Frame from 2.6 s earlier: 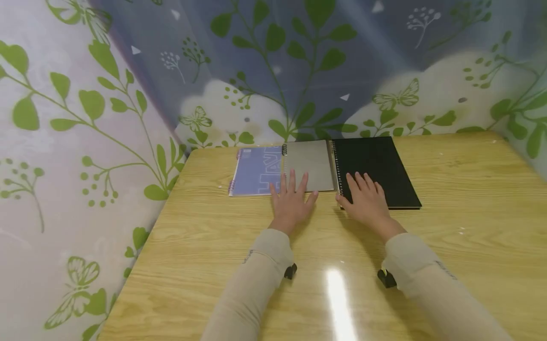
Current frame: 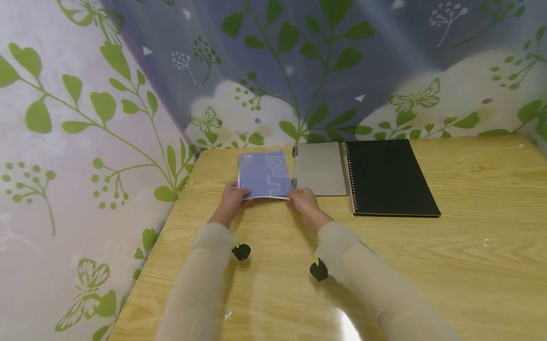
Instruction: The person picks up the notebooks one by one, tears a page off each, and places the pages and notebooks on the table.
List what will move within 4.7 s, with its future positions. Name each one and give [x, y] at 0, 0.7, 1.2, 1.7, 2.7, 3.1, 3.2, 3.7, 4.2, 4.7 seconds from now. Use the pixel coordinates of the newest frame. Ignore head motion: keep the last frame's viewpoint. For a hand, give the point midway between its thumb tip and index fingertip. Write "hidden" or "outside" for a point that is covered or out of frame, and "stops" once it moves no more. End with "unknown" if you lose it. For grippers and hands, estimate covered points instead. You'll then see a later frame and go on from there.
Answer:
purple spiral notebook: [264, 175] [255, 191] [259, 219] [262, 223] [259, 221] [246, 223] [240, 223] [234, 225] stops
left hand: [248, 186] [234, 203] [237, 232] [242, 231] [260, 219] [222, 205] [204, 201] [191, 227] [207, 218] [229, 213]
right hand: [289, 192] [279, 199] [281, 225] [284, 233] [259, 214] [271, 218] [274, 219] [278, 219] [276, 213] [279, 200]

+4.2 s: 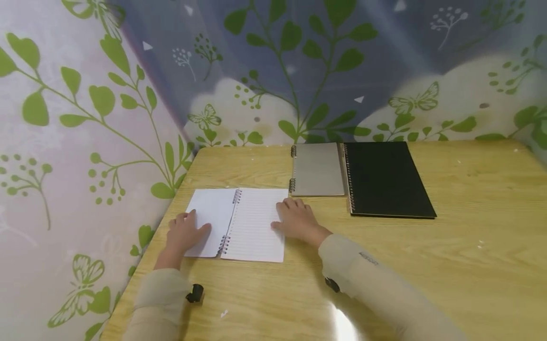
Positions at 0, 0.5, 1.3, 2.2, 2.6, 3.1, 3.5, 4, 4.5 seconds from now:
left hand: [204, 216] [227, 211] [231, 202] stops
right hand: [274, 212] [277, 199] [276, 203] [278, 211] [278, 211] [276, 210] [274, 229] [279, 233] [281, 232]

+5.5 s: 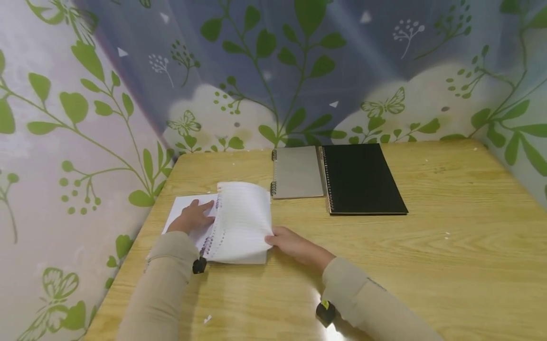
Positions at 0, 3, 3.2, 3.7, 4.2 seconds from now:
purple spiral notebook: [213, 227] [216, 222] [220, 223] [239, 223] [237, 218]
white lined notebook page: [242, 223] hidden [441, 181] stops
left hand: [216, 207] [169, 219] [185, 212] [228, 216] [255, 233]

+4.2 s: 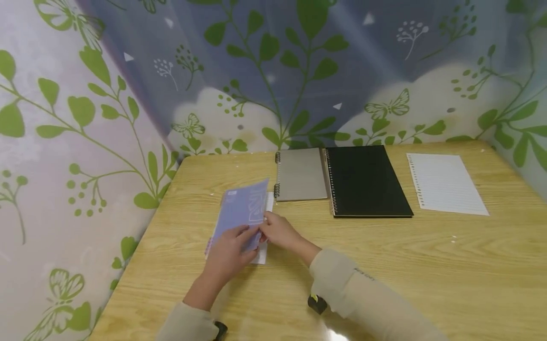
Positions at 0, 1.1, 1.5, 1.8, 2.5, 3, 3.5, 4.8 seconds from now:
purple spiral notebook: [240, 220] [229, 218] stops
gray spiral notebook: [302, 174] [302, 174] [302, 174] [299, 175] [294, 189] [296, 213] [291, 215] [281, 214]
left hand: [258, 235] [262, 204] [280, 186] [286, 186] [274, 206] [275, 227] [270, 228] [255, 195]
right hand: [259, 220] [299, 189] [323, 185] [322, 188] [320, 192] [320, 212] [315, 214] [299, 195]

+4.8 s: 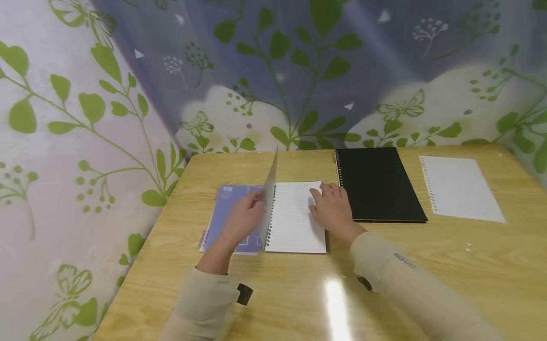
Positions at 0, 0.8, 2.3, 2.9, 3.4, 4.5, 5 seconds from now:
left hand: [263, 195] [223, 221] [268, 203] stops
right hand: [308, 196] [314, 194] [312, 198] [314, 206] [313, 213] [314, 210] [322, 224]

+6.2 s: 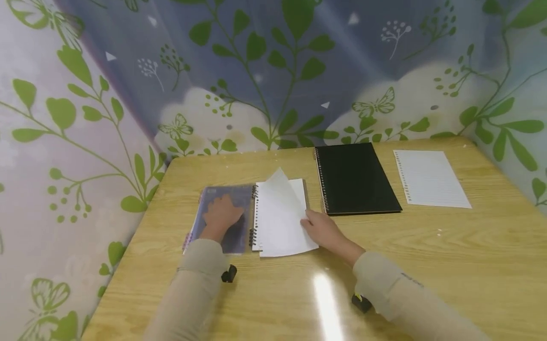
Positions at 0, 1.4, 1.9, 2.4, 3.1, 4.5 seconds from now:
gray spiral notebook: [263, 218] [265, 216] [265, 214] [273, 214] [280, 209] [276, 206]
white lined notebook page: [284, 215] hidden hidden [496, 208] stops
left hand: [236, 201] [206, 216] [216, 199] [241, 200] [293, 221] [308, 193]

